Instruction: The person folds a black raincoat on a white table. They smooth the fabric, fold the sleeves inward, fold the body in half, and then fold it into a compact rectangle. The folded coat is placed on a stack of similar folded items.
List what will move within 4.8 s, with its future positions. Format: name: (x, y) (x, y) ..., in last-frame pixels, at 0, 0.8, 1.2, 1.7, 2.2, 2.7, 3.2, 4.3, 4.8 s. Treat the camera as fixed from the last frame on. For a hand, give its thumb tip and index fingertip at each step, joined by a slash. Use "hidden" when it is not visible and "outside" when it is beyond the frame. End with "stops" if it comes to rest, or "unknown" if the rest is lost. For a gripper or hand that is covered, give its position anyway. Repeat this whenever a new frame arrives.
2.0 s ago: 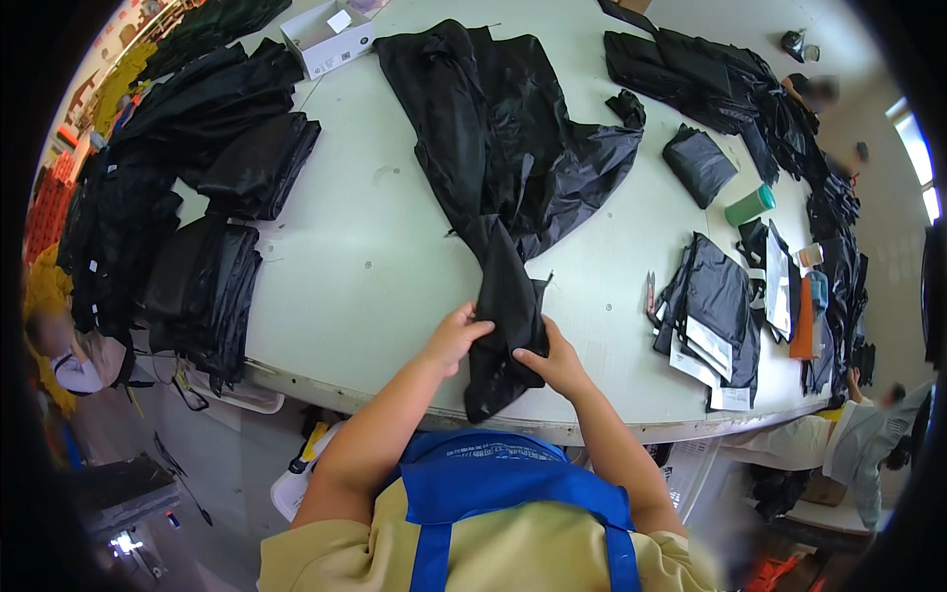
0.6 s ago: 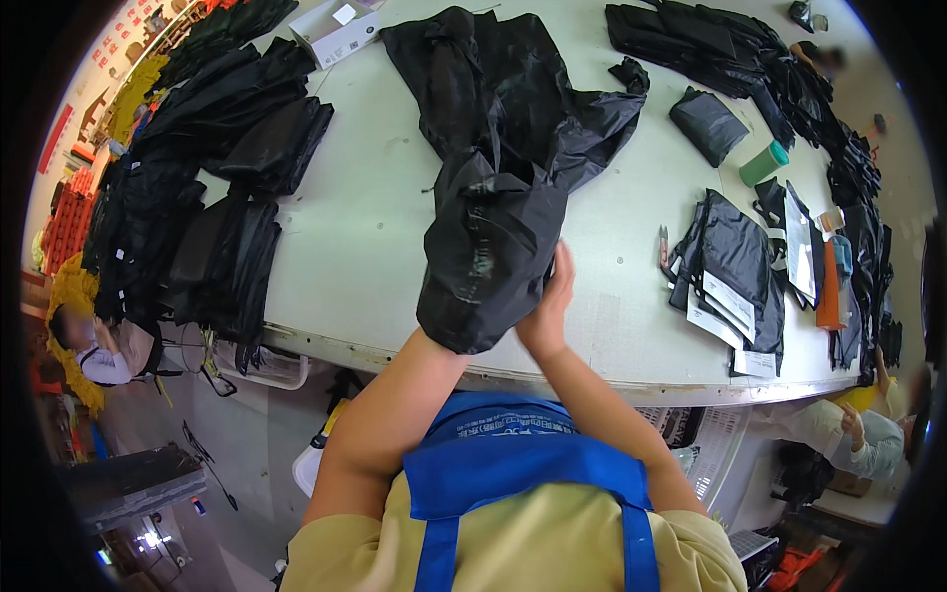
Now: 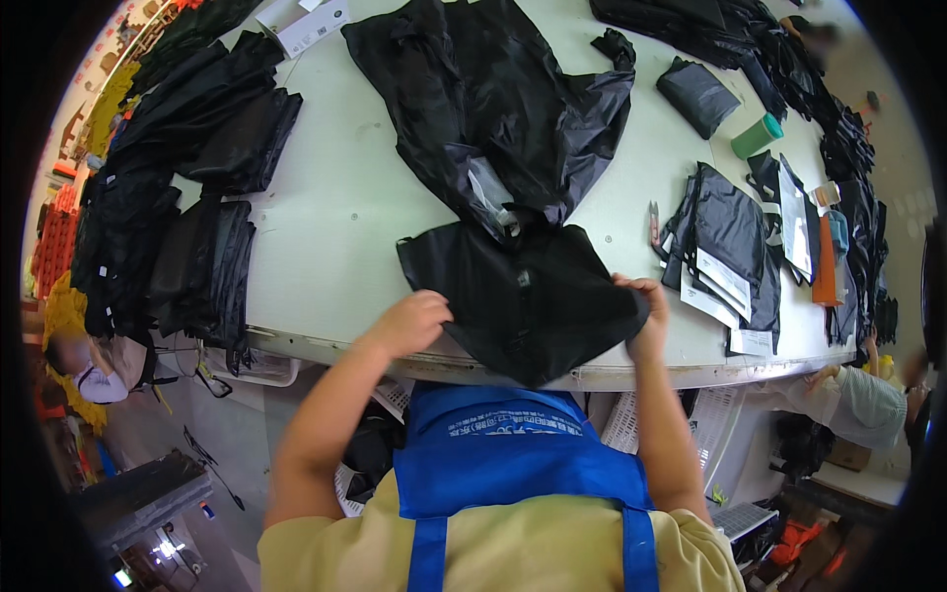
black hooded raincoat: (500, 141) (509, 159) (507, 164) (505, 165) (508, 171) (506, 178) (501, 178) (501, 188) (499, 192)
small thread snips: (654, 222) (654, 222) (654, 222) (654, 222) (654, 222) (654, 222) (654, 222) (645, 208) (626, 199)
left hand: (436, 327)/(447, 320) (417, 310)/(404, 316) (411, 312)/(395, 297) (547, 338)/(546, 315) (515, 367)/(538, 326) (464, 337)/(474, 332) (506, 369)/(521, 336) (495, 343)/(494, 319) (488, 351)/(499, 325)
right hand: (625, 294)/(631, 285) (539, 410)/(547, 397) (509, 391)/(527, 326) (519, 393)/(521, 358) (606, 338)/(602, 323) (515, 367)/(503, 344) (564, 389)/(537, 369) (651, 227)/(663, 225) (649, 228)/(637, 234)

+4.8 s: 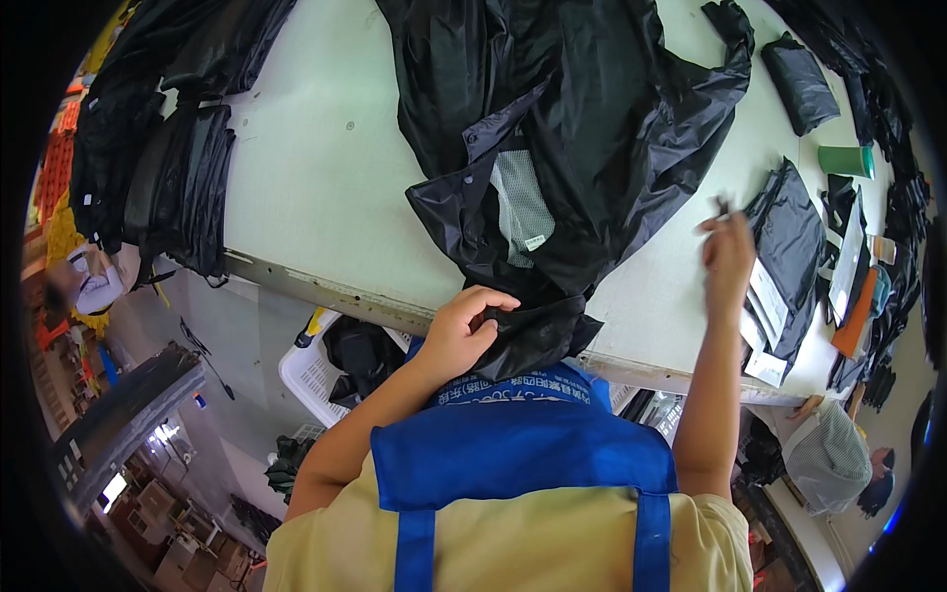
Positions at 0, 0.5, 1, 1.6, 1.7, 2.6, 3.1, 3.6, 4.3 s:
black hooded raincoat: (547, 126) (546, 128) (548, 126) (548, 122) (549, 120) (544, 102) (550, 93) (550, 89) (552, 84)
small thread snips: (724, 212) (546, 322) (532, 322) (653, 300) (657, 304) (671, 305) stops
left hand: (491, 325)/(512, 300) (494, 329)/(497, 307) (499, 330)/(490, 321) (492, 354)/(506, 314) (488, 387)/(504, 326) (495, 339)/(504, 318) (499, 324)/(501, 311) (505, 315)/(505, 306) (509, 291)/(512, 265)
right hand: (720, 228)/(703, 227) (542, 330)/(545, 321) (532, 326)/(534, 318) (645, 297)/(653, 290) (645, 310)/(660, 296) (564, 266)/(577, 255) (566, 282)/(562, 271) (615, 268)/(610, 263) (542, 330)/(547, 313)

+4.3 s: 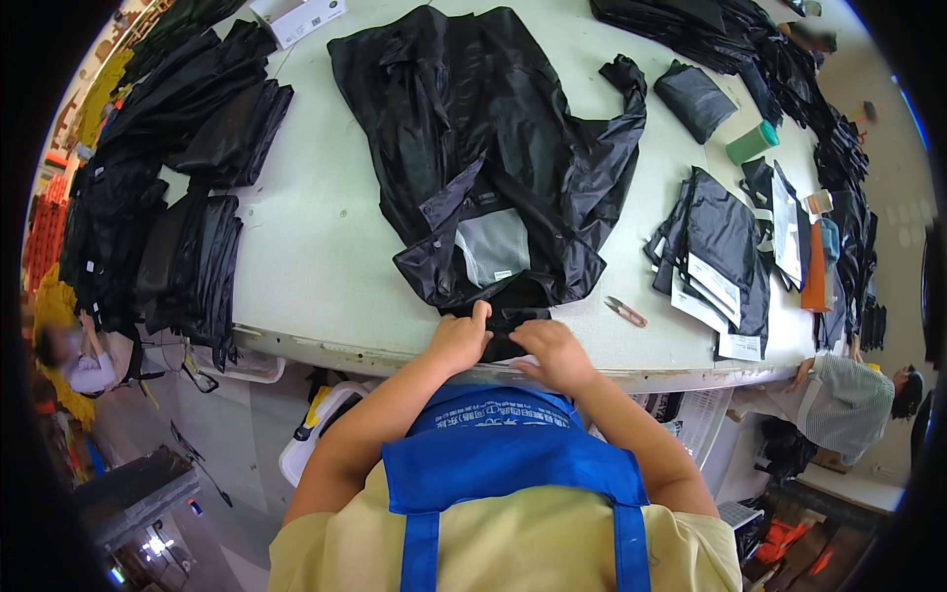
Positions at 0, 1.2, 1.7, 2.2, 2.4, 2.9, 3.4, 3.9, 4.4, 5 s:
black hooded raincoat: (488, 163) (479, 136) (476, 131) (472, 142) (470, 143) (475, 146) (487, 170) stops
left hand: (488, 335)/(486, 313) (467, 288)/(468, 277) (468, 300)/(455, 286) (472, 299)/(456, 291) (504, 304)/(507, 283) (529, 335)/(537, 311) (543, 335)/(538, 327) (536, 330)/(534, 326) (538, 333)/(532, 331) (502, 315)/(500, 313)
right hand: (521, 354)/(521, 335) (516, 316)/(518, 291) (519, 296)/(524, 287) (519, 298)/(524, 292) (518, 299)/(525, 291) (546, 333)/(544, 318) (574, 324)/(567, 311) (559, 324)/(557, 317) (560, 329)/(560, 322) (584, 325)/(585, 319)

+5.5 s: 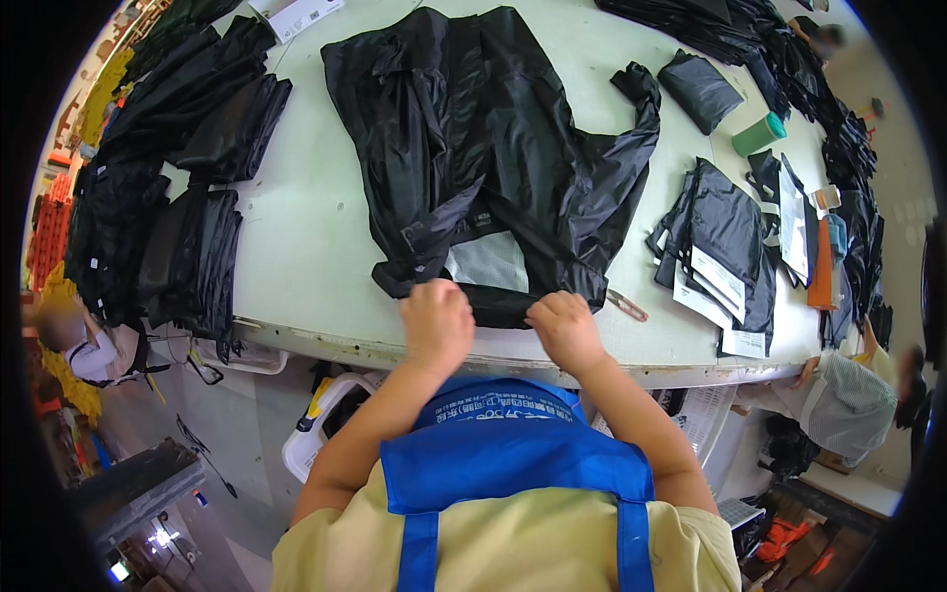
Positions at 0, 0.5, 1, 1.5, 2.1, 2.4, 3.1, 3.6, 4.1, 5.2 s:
black hooded raincoat: (484, 166) (482, 168) (482, 166) (481, 166) (481, 169) (480, 170) (480, 173) (481, 171) (486, 169) (487, 187)
small thread snips: (627, 305) (627, 305) (627, 305) (627, 305) (627, 305) (627, 305) (627, 305) (627, 305) (627, 305) (556, 274)
left hand: (464, 312)/(461, 308) (469, 325)/(462, 324) (465, 330)/(462, 325) (464, 326)/(460, 322) (461, 327)/(458, 322) (470, 332)/(469, 325) (458, 323)/(460, 310) (479, 325)/(473, 324) (463, 276)/(439, 258) (474, 304)/(481, 290)
right hand: (532, 324)/(538, 323) (528, 334)/(532, 324) (496, 330)/(500, 326) (493, 331)/(497, 324) (492, 334)/(496, 325) (488, 333)/(489, 320) (493, 329)/(493, 320) (493, 332)/(491, 319) (507, 343)/(509, 334) (571, 280)/(555, 276)

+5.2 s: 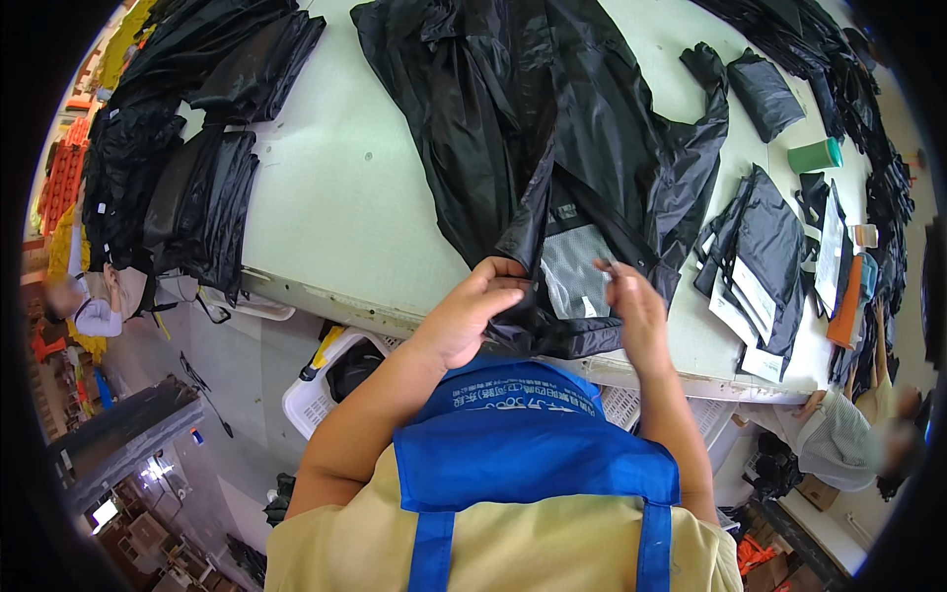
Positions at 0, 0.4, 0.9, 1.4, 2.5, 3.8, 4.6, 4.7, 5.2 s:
black hooded raincoat: (547, 160) (550, 169) (556, 170) (556, 167) (585, 179) (524, 197) (483, 189) (478, 194) (458, 202)
small thread snips: (608, 269) (597, 278) (579, 318) (601, 317) (631, 389) (469, 382) (421, 255) (440, 237) (388, 220)
left hand: (516, 290)/(524, 273) (546, 330)/(540, 294) (541, 326)/(535, 294) (537, 330)/(530, 298) (602, 345)/(609, 294) (453, 222)/(446, 189) (389, 225)/(377, 195) (392, 233)/(371, 199) (404, 251)/(390, 241)
right hand: (623, 279)/(605, 270) (602, 284)/(585, 276) (582, 333)/(586, 311) (612, 327)/(619, 306) (616, 380)/(614, 367) (483, 372)/(473, 369) (446, 273)/(430, 238) (444, 265)/(447, 230) (385, 240)/(401, 213)

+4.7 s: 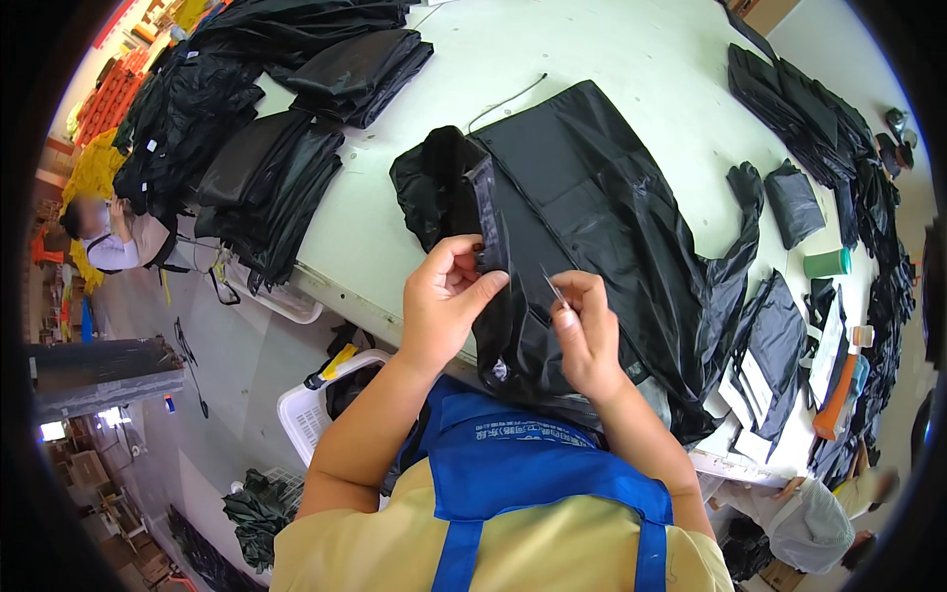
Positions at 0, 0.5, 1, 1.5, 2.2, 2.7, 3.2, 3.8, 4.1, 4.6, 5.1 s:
black hooded raincoat: (584, 263) (580, 268) (586, 273) (586, 277) (590, 278) (589, 277) (591, 274) (589, 265) (591, 266) (610, 261) (564, 247)
small thread snips: (558, 292) (543, 277) (566, 270) (643, 295) (569, 320) (674, 316) (623, 275) (625, 302) (611, 305) (769, 329) (771, 355)
left hand: (503, 277)/(490, 242) (516, 295)/(519, 285) (531, 273)/(532, 215) (517, 246)/(511, 232) (509, 255)/(513, 224) (530, 293)/(507, 195) (527, 279)/(509, 251) (524, 294)/(521, 258) (530, 299)/(520, 257) (442, 264)/(451, 248) (357, 263)/(344, 236)
right hand: (541, 314)/(549, 286) (518, 283)/(527, 263) (550, 277)/(542, 280) (599, 286)/(587, 284) (554, 323)/(570, 302) (597, 316)/(618, 276) (584, 267)/(581, 267) (600, 313)/(616, 272) (590, 313)/(604, 276) (761, 324)/(767, 329) (568, 255)/(577, 232)

